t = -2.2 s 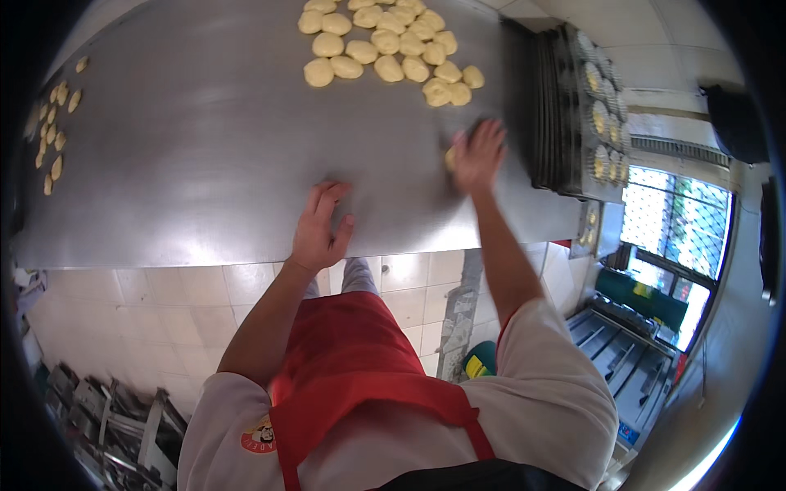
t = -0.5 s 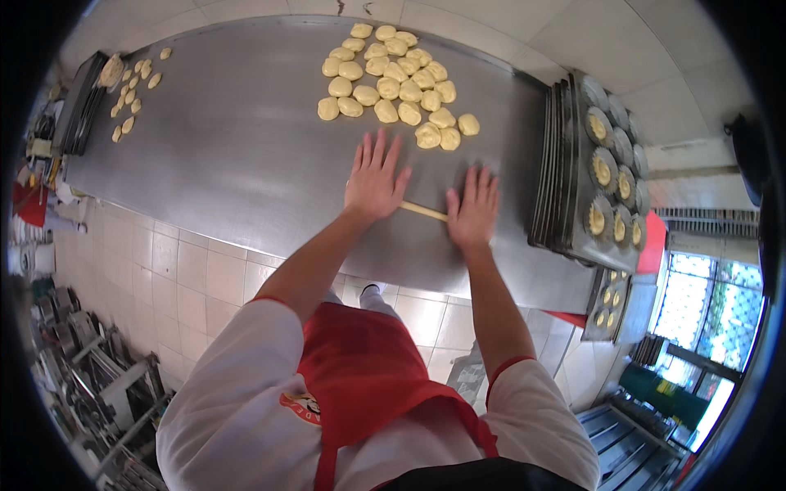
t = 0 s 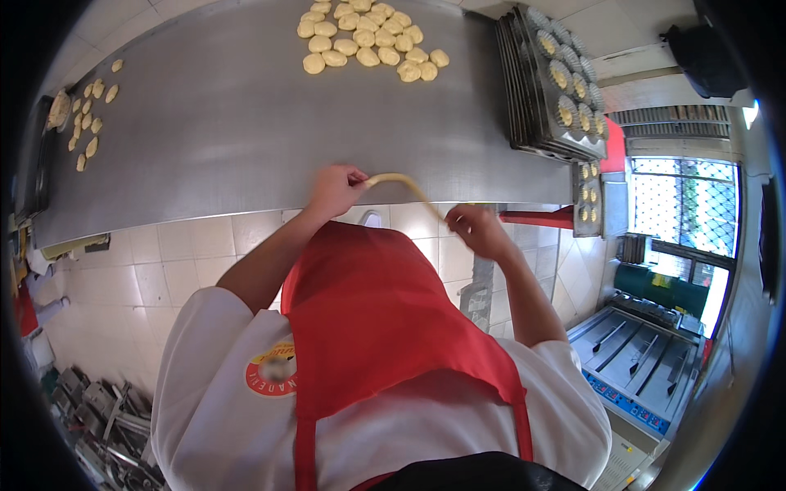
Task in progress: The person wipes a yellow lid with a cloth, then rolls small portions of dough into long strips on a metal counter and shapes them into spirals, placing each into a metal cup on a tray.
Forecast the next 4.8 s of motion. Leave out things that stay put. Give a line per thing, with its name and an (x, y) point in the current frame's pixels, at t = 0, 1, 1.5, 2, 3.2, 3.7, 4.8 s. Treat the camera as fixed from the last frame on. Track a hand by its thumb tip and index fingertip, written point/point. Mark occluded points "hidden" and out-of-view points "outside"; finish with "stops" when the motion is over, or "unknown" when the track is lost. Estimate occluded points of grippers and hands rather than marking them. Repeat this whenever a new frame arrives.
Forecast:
dough piece: (407, 183) (467, 141) (592, 94) stops
dough piece: (313, 64) (313, 64) (290, 79) (392, 119) (400, 143) (387, 154) (399, 203)
left hand: (364, 187)/(364, 176) (468, 140)/(468, 107) (296, 83)/(282, 68) (384, 122)/(391, 106) (412, 99)/(397, 69) (367, 134)/(353, 105) (391, 201)/(389, 189)
right hand: (451, 225)/(448, 219) (480, 147)/(477, 136) (597, 92)/(597, 88) (434, 112)/(431, 100) (409, 114)/(436, 93) (405, 147)/(422, 120) (451, 216)/(442, 206)

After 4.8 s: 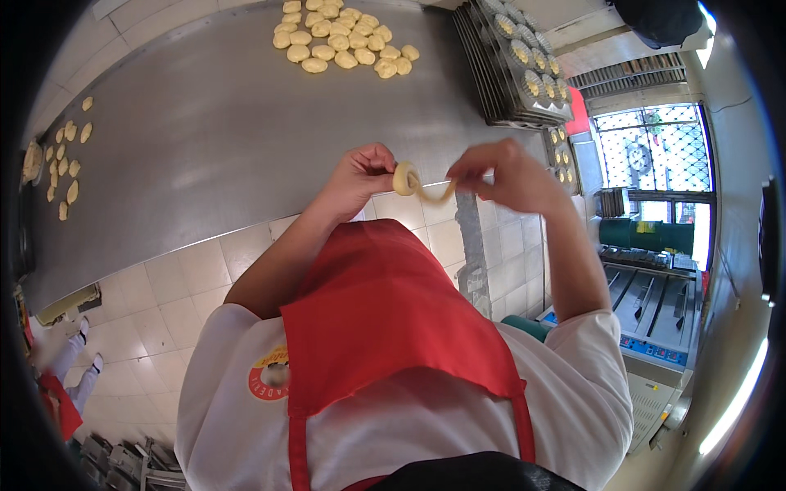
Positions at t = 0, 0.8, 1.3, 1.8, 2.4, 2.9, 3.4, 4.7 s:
dough piece: (411, 183) (501, 24) (489, 3) stops
dough piece: (314, 65) (325, 53) (321, 89) (378, 176) (381, 174) (379, 170) (391, 132) (448, 156)
left hand: (401, 184)/(398, 173) (352, 55)/(334, 37) (335, 87)/(322, 77) (371, 182)/(364, 151) (427, 189)/(421, 156) (398, 185)/(394, 155) (378, 130)/(363, 103) (437, 146)/(443, 143)
right hand: (464, 185)/(454, 177) (507, 24)/(507, 20) (474, 12)/(471, 12) (378, 192)/(386, 165) (376, 198)/(392, 163) (409, 180)/(406, 152) (408, 116)/(413, 90) (457, 130)/(447, 132)

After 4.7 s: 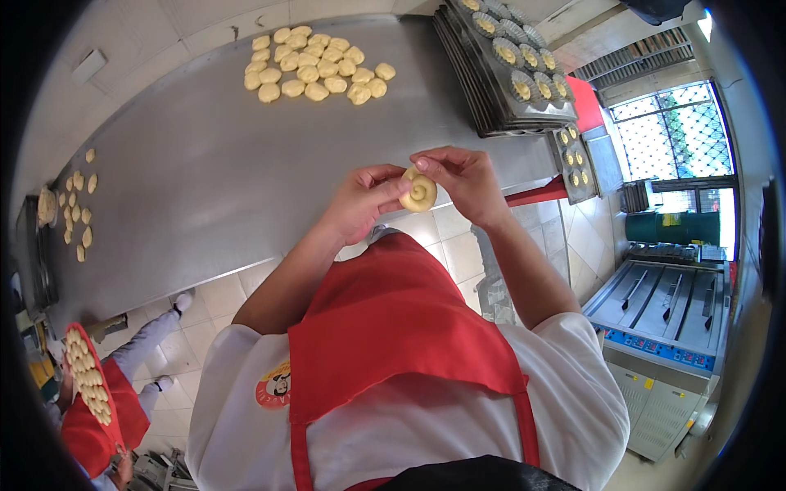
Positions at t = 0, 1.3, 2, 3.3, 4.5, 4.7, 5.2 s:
dough piece: (418, 191) hidden hidden hidden hidden hidden (494, 8)
dough piece: (384, 71) (374, 164) (319, 179) (328, 215) (350, 209) (380, 196) (480, 72)
left hand: (403, 182)/(413, 177) (366, 156)/(359, 145) (283, 235)/(267, 222) (330, 229)/(304, 204) (346, 211)/(330, 205) (374, 192)/(374, 181) (475, 55)/(469, 55)
right hand: (421, 163)/(416, 163) (368, 170)/(359, 147) (286, 189)/(282, 147) (354, 230)/(341, 198) (385, 199)/(377, 192) (377, 172)/(373, 166) (487, 71)/(482, 66)

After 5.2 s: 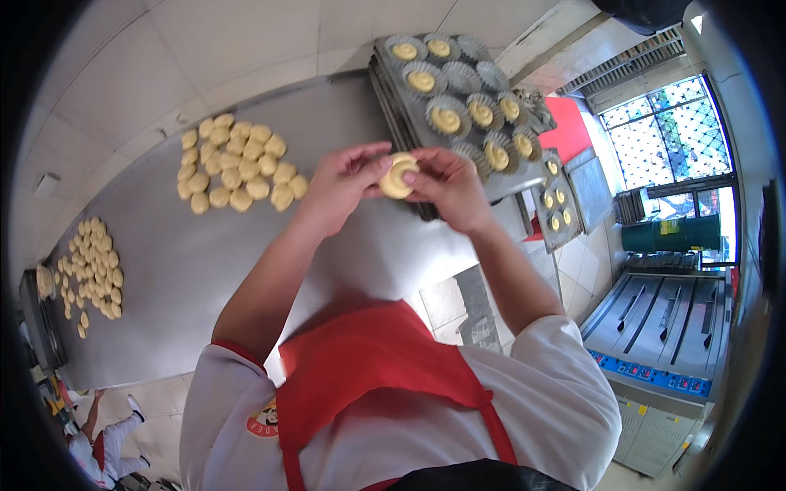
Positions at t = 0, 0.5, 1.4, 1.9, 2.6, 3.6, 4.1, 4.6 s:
dough piece: (398, 176) (463, 86) stops
dough piece: (297, 185) (301, 189) (310, 266) (317, 307) (310, 265) (316, 307) (293, 354) (313, 362)
left hand: (384, 160)/(386, 149) (297, 211)/(299, 184) (253, 319)/(243, 300) (239, 306)/(233, 287) (292, 246)/(269, 222) (294, 341)/(282, 317) (320, 360)/(310, 354) (304, 348)/(313, 342)
right hand: (406, 174)/(405, 159) (463, 86)/(465, 77) (293, 326)/(301, 291) (299, 335)/(307, 294) (299, 254)/(317, 217) (359, 306)/(344, 288) (297, 346)/(283, 344) (316, 342)/(321, 332)

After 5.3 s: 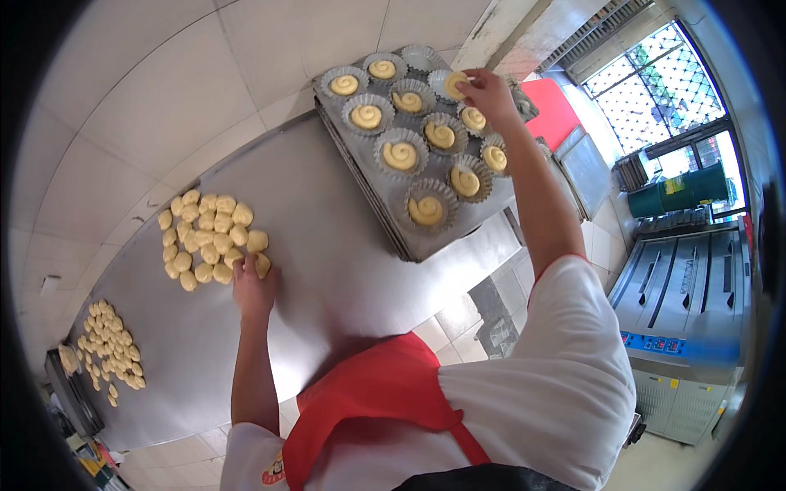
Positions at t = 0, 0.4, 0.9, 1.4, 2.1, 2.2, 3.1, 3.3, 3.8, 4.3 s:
dough piece: (457, 85) (441, 89) (441, 89) (441, 89) (441, 89) (441, 89) hidden hidden hidden hidden
dough piece: (259, 264) (277, 282) (311, 358) (307, 313) (324, 356) (325, 357) (308, 420) (321, 411) (331, 404) (395, 108)
left hand: (272, 270)/(255, 256) (275, 289)/(265, 275) (303, 365)/(296, 350) (301, 383)/(281, 358) (326, 380)/(312, 355) (320, 374)/(302, 352) (295, 374)/(297, 364) (343, 411)/(332, 401) (326, 390)/(322, 370) (363, 174)/(338, 141)
right hand: (456, 86)/(460, 77) (406, 125)/(412, 117) (319, 362)/(316, 339) (278, 310)/(299, 269) (345, 373)/(333, 347) (341, 368)/(332, 338) (344, 435)/(332, 432) (334, 413)/(325, 407) (358, 380)/(352, 366) (400, 104)/(398, 95)

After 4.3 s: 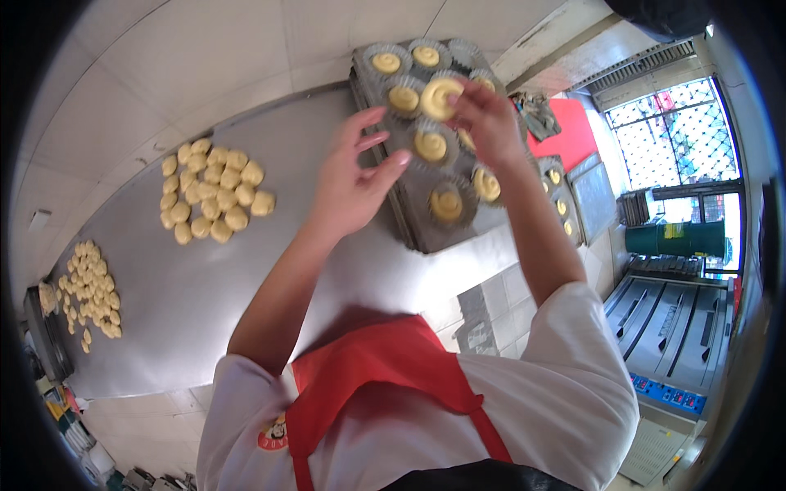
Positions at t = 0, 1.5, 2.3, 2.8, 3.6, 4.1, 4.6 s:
dough piece: hidden (622, 210) (582, 210) (583, 210) (606, 255) hidden hidden
dough piece: (386, 61) (545, 118) (527, 180) (531, 179) (573, 228) hidden hidden
dough piece: (425, 55) (569, 115) (543, 172) (546, 171) (589, 225) hidden hidden
dough piece: hidden (582, 166) (551, 198) (551, 196) (590, 242) hidden hidden
dough piece: hidden (616, 174) (577, 191) (579, 191) (603, 239) hidden hidden
dough piece: (441, 98) (599, 126) (569, 170) (568, 170) (602, 224) hidden hidden
dough piece: (262, 204) (262, 204) (262, 204) (262, 204) (262, 204) (262, 204) (265, 261)
metal tray with fluted cups: (442, 135) (574, 200) (546, 210) (546, 209) (556, 217) stops
left hand: (401, 157)/(382, 118) (528, 262)/(529, 244) (513, 255)/(508, 245) (512, 252)/(504, 241) (480, 306)/(500, 284) (341, 406)/(345, 390) (268, 354)/(262, 342)
right hand: (450, 96)/(447, 86) (610, 166)/(588, 169) (566, 203)/(558, 204) (572, 195)/(564, 199) (499, 346)/(490, 342) (319, 262)/(309, 239) (268, 256)/(262, 233)

